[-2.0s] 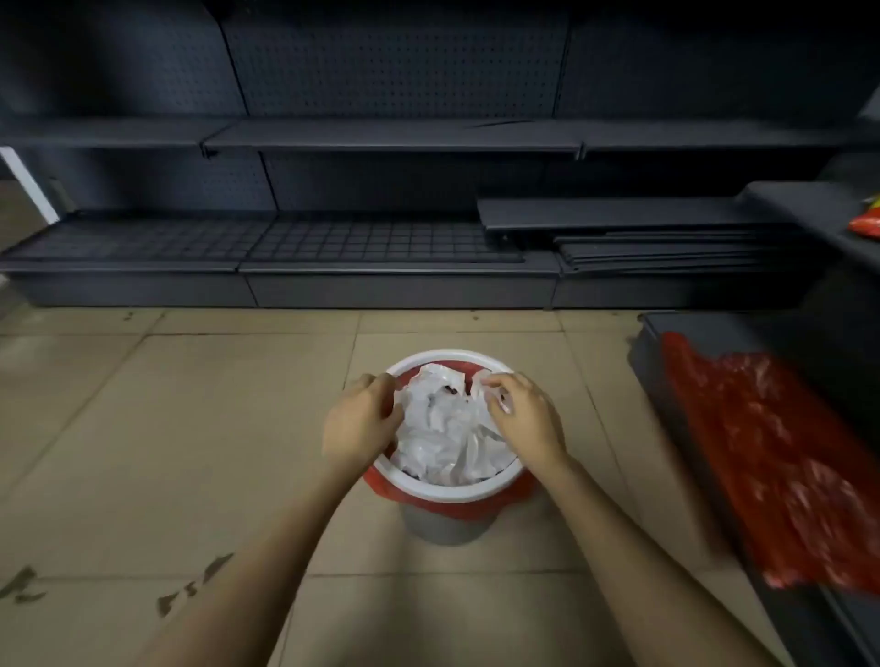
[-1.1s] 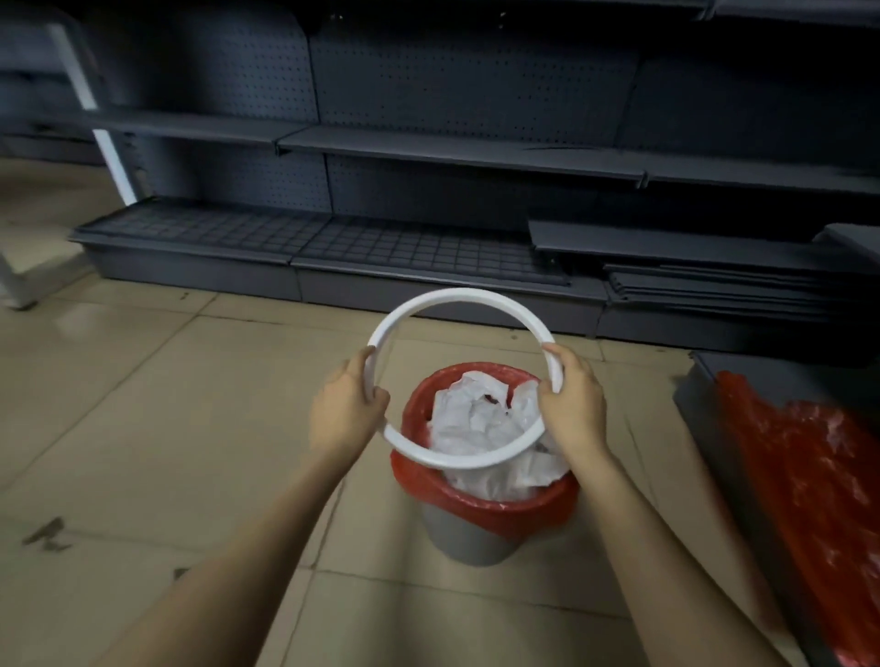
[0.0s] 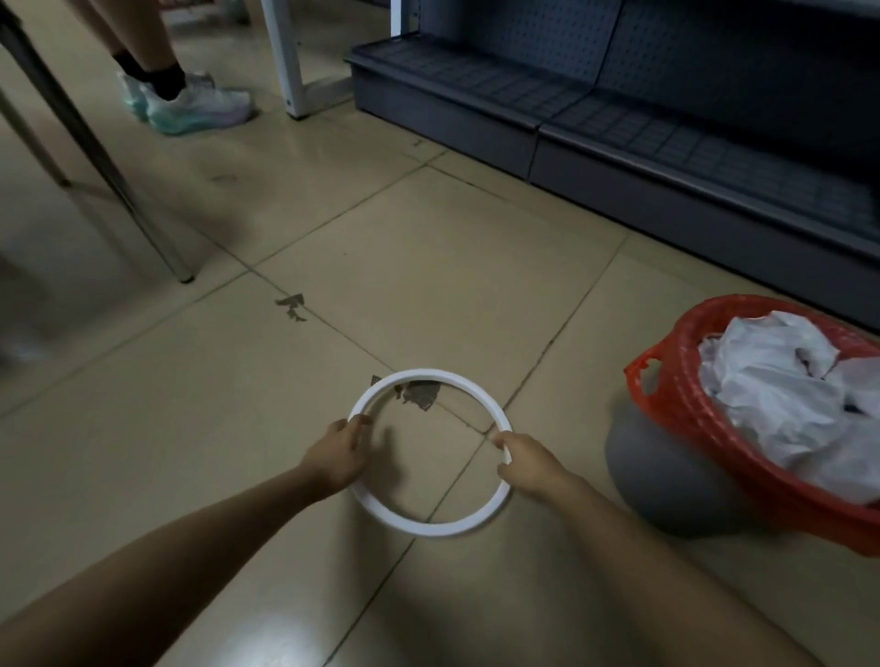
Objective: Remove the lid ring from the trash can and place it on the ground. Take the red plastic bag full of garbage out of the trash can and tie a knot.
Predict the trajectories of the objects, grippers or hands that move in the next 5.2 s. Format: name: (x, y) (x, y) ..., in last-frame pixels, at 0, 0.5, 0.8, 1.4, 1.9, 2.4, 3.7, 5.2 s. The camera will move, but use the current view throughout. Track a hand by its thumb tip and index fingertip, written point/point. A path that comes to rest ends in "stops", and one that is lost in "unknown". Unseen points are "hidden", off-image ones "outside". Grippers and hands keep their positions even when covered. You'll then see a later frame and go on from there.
white plastic lid ring: (429, 451) (576, 494) stops
red plastic bag of white paper garbage: (777, 413) (777, 413) (777, 413) (777, 413) (777, 413) (802, 415) (798, 388) (733, 330)
left hand: (368, 445)/(367, 420) (448, 374)/(455, 343) (596, 289)/(611, 268) (676, 342)/(708, 335) (631, 405)/(643, 376) (664, 367)/(660, 366) outside (715, 378)/(741, 368)
right hand: (503, 464)/(496, 438) (503, 361)/(487, 350) (686, 286)/(663, 260) outside outside outside outside (780, 484)/(744, 439)

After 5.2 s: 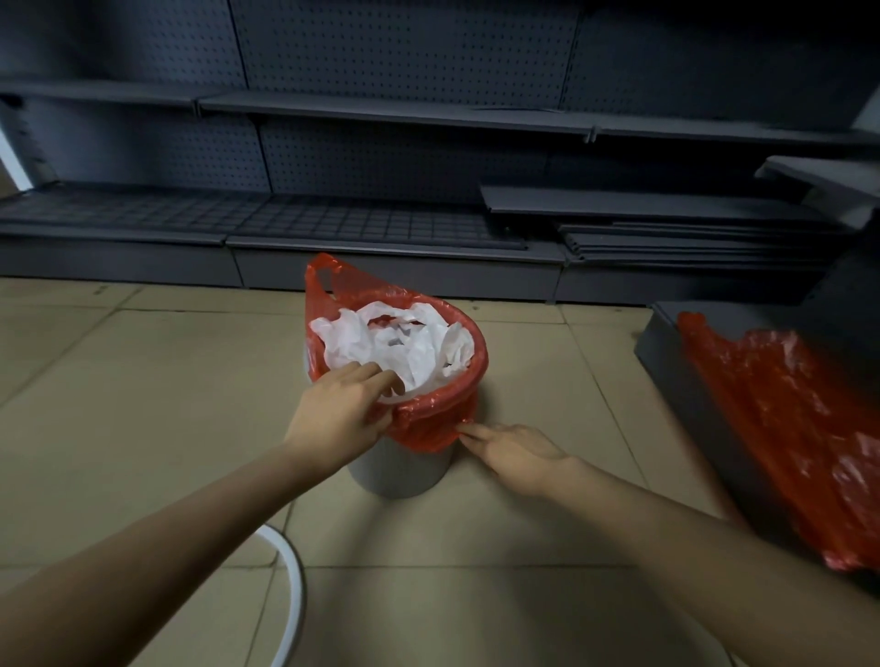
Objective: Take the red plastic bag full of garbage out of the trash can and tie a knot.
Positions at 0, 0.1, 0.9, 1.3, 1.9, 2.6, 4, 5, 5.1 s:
red plastic bag of white paper garbage: (399, 358) (400, 355) (406, 347) (447, 367) (459, 375) (471, 374) (472, 384) (467, 402) (466, 403)
left hand: (385, 406)/(398, 389) (388, 405)/(399, 388) (474, 381)/(461, 371) (499, 314)/(492, 314) (446, 285)/(437, 284) (438, 299)/(444, 285) (462, 296)/(455, 300) (478, 303)/(469, 314) (469, 304)/(462, 315)
right hand: (487, 452)/(457, 430) (488, 450)/(456, 427) (531, 373)/(494, 343) (554, 304)/(521, 266) (542, 265)/(549, 257) (573, 259)/(567, 255) (483, 272)/(481, 268) (472, 324)/(468, 310) (472, 322)/(471, 313)

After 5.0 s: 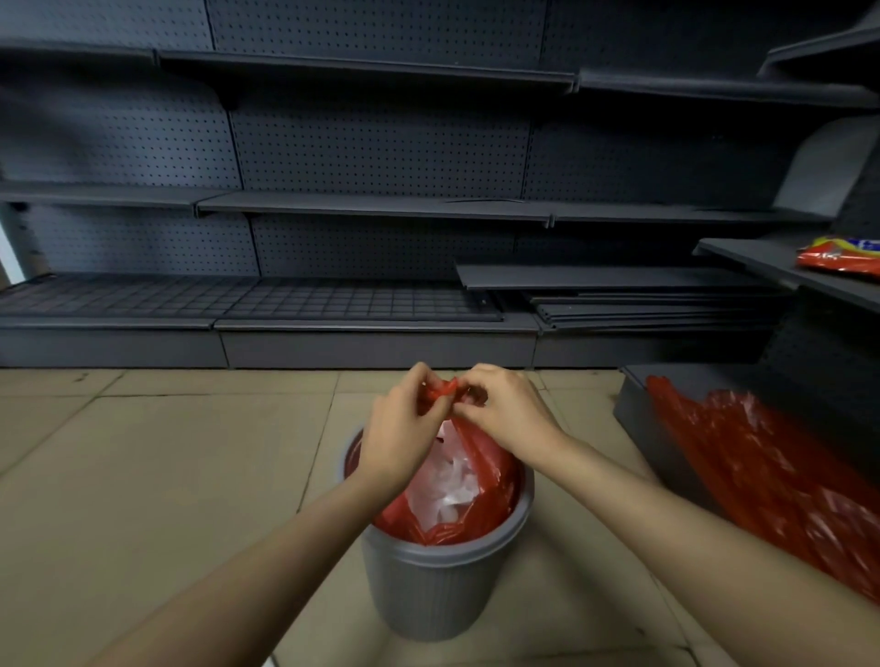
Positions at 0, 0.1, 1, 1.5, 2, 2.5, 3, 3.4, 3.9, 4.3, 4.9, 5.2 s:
left hand: (453, 386)/(445, 397) (445, 388)/(438, 398) (433, 440)/(429, 419) (438, 440)/(436, 438) (437, 436)/(442, 435) (425, 432)/(435, 429) (405, 410)/(421, 400) (388, 424)/(397, 418) (466, 441)/(458, 424) (448, 431)/(445, 433) (439, 426)/(438, 437) (430, 427)/(433, 436)
right hand: (449, 405)/(445, 392) (448, 403)/(448, 394) (439, 412)/(429, 396) (454, 436)/(441, 438) (433, 442)/(436, 418) (446, 444)/(450, 432) (462, 436)/(470, 430) (463, 446)/(469, 438) (460, 442)/(464, 435) (453, 452)/(451, 428) (446, 447)/(454, 444) (461, 449)/(472, 448)

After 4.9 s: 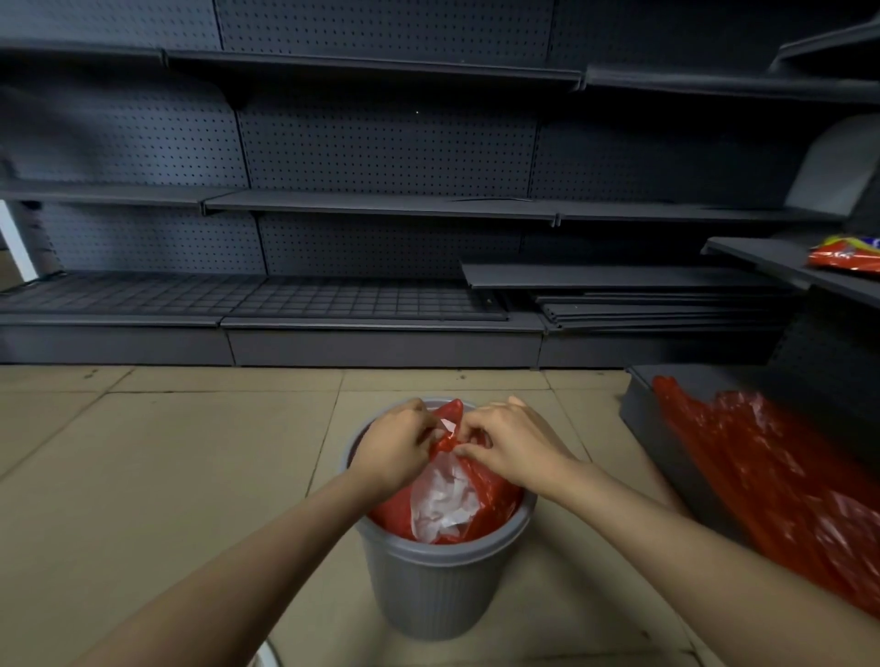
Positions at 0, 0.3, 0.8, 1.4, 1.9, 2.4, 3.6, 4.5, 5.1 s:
left hand: (441, 424)/(440, 436) (432, 425)/(435, 434) (402, 428)/(413, 428) (383, 426)/(391, 407) (385, 470)/(383, 460) (348, 462)/(355, 458) (466, 432)/(456, 403) (450, 464)/(447, 434) (440, 465)/(437, 458)
right hand: (449, 445)/(456, 443) (464, 447)/(475, 446) (481, 446)/(491, 446) (471, 465)/(465, 445) (464, 430)/(470, 419) (512, 440)/(522, 440) (457, 397)/(458, 391) (442, 443)/(448, 438) (432, 457)/(432, 439)

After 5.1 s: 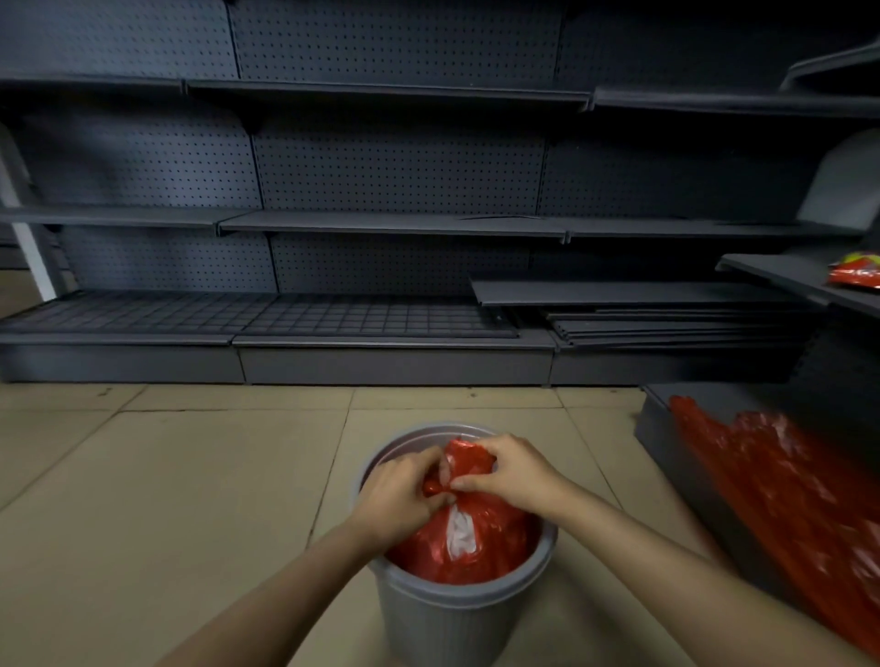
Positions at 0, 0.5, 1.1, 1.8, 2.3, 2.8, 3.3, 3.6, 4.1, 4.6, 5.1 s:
red plastic bag of white paper garbage: (463, 525) (455, 529) (454, 524) (453, 531) (459, 532) (470, 544) (472, 540) stops
left hand: (454, 492)/(452, 485) (446, 507)/(447, 503) (433, 480)/(436, 479) (442, 485)/(442, 476) (447, 482)/(446, 470) (462, 487)/(456, 496) (471, 466)/(472, 485) (470, 453)/(475, 461) (483, 458)/(466, 478) (467, 448)/(454, 479) (474, 454)/(460, 447)
right hand: (447, 484)/(447, 464) (442, 461)/(436, 449) (446, 464)/(456, 434) (441, 486)/(446, 472) (460, 510)/(464, 489) (464, 471)/(472, 471) (464, 465)/(471, 450) (480, 468)/(495, 466) (478, 468)/(485, 464) (458, 468)/(473, 463) (475, 482)/(490, 475)

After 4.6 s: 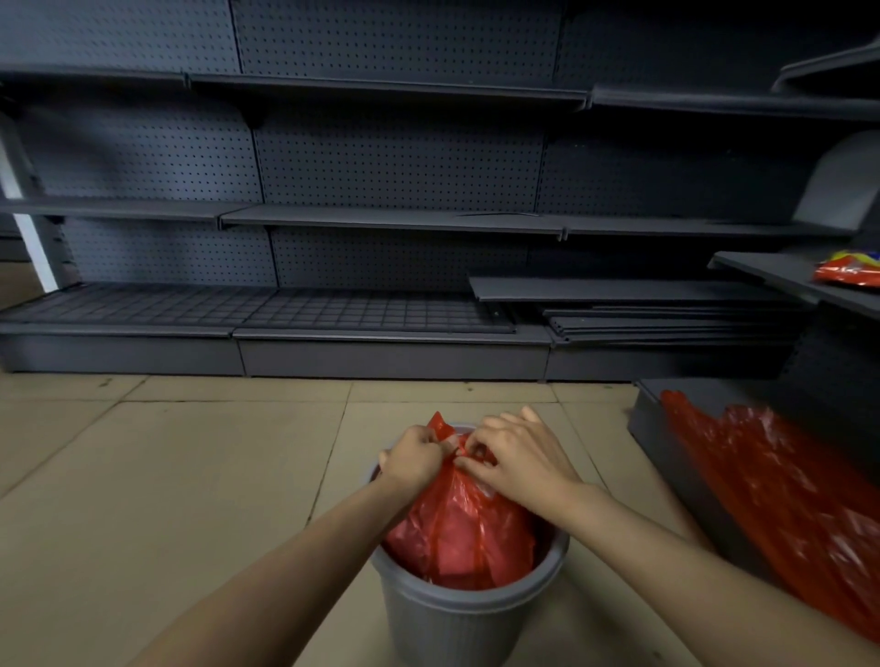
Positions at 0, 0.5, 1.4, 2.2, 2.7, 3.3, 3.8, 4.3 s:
red plastic bag of white paper garbage: (459, 517) (460, 519) (469, 530) (474, 403) outside hidden hidden hidden
left hand: (460, 434)/(448, 463) (467, 439)/(453, 433) (472, 486)/(467, 455) (482, 334)/(469, 338) outside unknown
right hand: (451, 452)/(466, 448) (468, 466)/(482, 460) (478, 487)/(492, 478) (483, 345)/(477, 335) outside unknown

